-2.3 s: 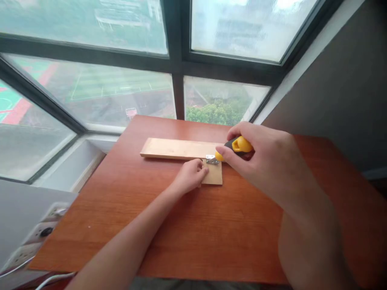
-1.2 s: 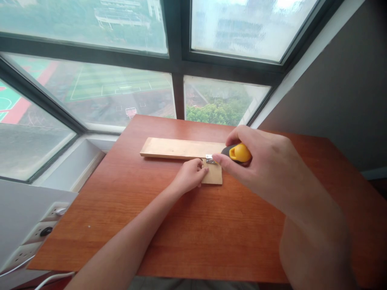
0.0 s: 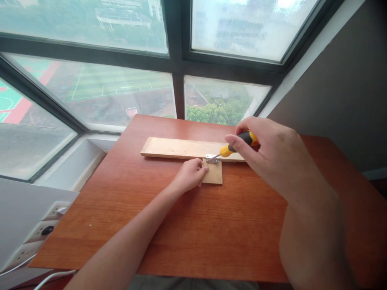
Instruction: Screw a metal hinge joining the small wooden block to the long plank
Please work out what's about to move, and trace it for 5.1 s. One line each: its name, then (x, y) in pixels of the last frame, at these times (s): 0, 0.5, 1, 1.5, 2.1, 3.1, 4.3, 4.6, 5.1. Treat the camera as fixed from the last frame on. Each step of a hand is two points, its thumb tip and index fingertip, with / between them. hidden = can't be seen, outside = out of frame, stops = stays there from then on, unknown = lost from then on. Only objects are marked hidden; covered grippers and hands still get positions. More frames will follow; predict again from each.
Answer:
yellow and black screwdriver: (233, 146) (232, 144) (229, 143) (228, 139) (229, 139) stops
right hand: (231, 140)/(236, 141) (237, 137)/(233, 133) (235, 147)/(224, 129) (226, 142)/(227, 127) (237, 141)/(228, 127) (230, 135)/(231, 127) (229, 134)/(227, 125) (231, 140)/(227, 121) (232, 134)/(231, 126)

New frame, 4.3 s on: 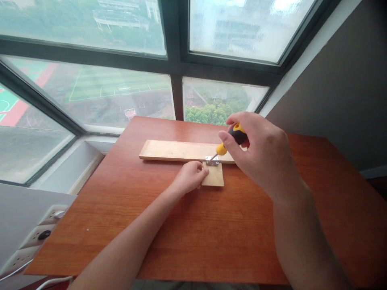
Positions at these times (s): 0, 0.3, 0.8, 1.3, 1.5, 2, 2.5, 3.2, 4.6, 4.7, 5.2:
yellow and black screwdriver: (229, 142) (229, 141) (231, 142) (229, 144) (228, 141) (230, 143) (229, 143) (232, 140) (234, 138) (237, 139) (240, 138)
right hand: (228, 136)/(226, 127) (229, 142)/(225, 124) (231, 136)/(229, 128) (234, 141)/(228, 129) (230, 143)/(228, 123) (231, 141)/(229, 137) (231, 145)/(224, 125) (232, 135)/(232, 128) (241, 140)/(235, 119) (245, 139)/(240, 120) (245, 135)/(243, 122)

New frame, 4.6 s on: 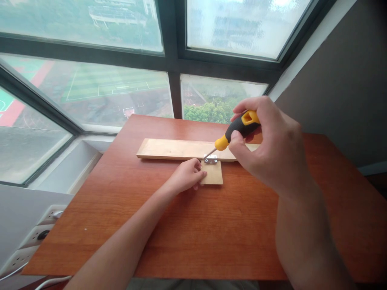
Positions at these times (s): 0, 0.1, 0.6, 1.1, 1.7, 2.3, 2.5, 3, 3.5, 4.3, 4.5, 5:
yellow and black screwdriver: (231, 135) (235, 136) (238, 136) (238, 137) (237, 137) (238, 139) (235, 139) (239, 138) stops
left hand: (206, 173)/(201, 171) (206, 173)/(201, 171) (207, 173)/(201, 171) (206, 173)/(201, 172) (207, 173)/(201, 171) (207, 173)/(202, 171) (207, 173)/(201, 171) (207, 173)/(201, 171) (207, 173)/(201, 171) (208, 173)/(202, 171) (208, 177)/(202, 169) (202, 184)/(204, 166)
right hand: (239, 137)/(233, 115) (243, 136)/(237, 117) (243, 132)/(241, 119) (238, 127)/(241, 121) (235, 133)/(232, 121) (241, 132)/(232, 112) (234, 139)/(226, 116) (237, 128)/(233, 120) (241, 131)/(236, 122) (236, 132)/(236, 117) stops

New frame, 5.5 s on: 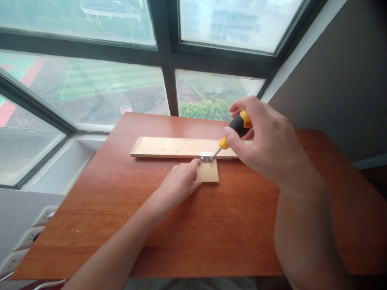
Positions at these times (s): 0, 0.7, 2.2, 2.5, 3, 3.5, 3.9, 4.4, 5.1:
yellow and black screwdriver: (232, 135) (232, 133) (233, 132) (234, 132) (233, 132) (233, 131) (233, 131) (234, 130) (222, 133)
right hand: (231, 131)/(229, 113) (237, 132)/(229, 115) (238, 127)/(233, 110) (235, 123)/(233, 112) (235, 123)/(232, 110) (234, 124)/(233, 110) (240, 127)/(234, 107) (241, 125)/(236, 104) (229, 128)/(221, 111)

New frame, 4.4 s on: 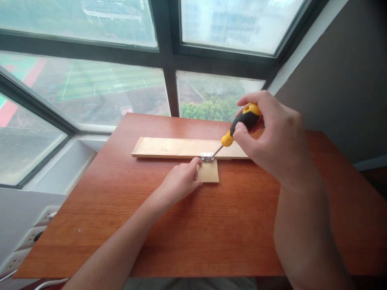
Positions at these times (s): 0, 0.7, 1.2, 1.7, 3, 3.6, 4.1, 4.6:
yellow and black screwdriver: (235, 131) (223, 134) (222, 137) (221, 137) (226, 136) (222, 135) (224, 135) (225, 135)
left hand: (197, 182)/(202, 169) (200, 183)/(203, 167) (199, 182)/(203, 168) (200, 182)/(203, 168) (206, 173)/(199, 176) stops
right hand: (241, 126)/(237, 106) (230, 129)/(222, 112) (229, 142)/(214, 122) (228, 143)/(215, 123) (230, 129)/(224, 112) (227, 134)/(220, 115) (227, 134)/(224, 119) (227, 130)/(224, 113)

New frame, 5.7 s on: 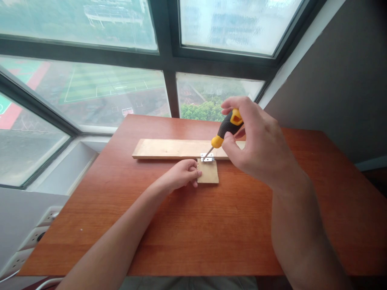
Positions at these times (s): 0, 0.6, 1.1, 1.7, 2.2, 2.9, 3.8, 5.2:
yellow and black screwdriver: (223, 134) (225, 134) (225, 132) (226, 133) (225, 133) (225, 132) (238, 127) (233, 133)
right hand: (229, 135)/(221, 108) (225, 128)/(223, 111) (225, 127)/(225, 107) (230, 127)/(225, 113) (226, 125)/(224, 109) (236, 129)/(227, 108) (246, 123)/(240, 101) (234, 128)/(229, 105)

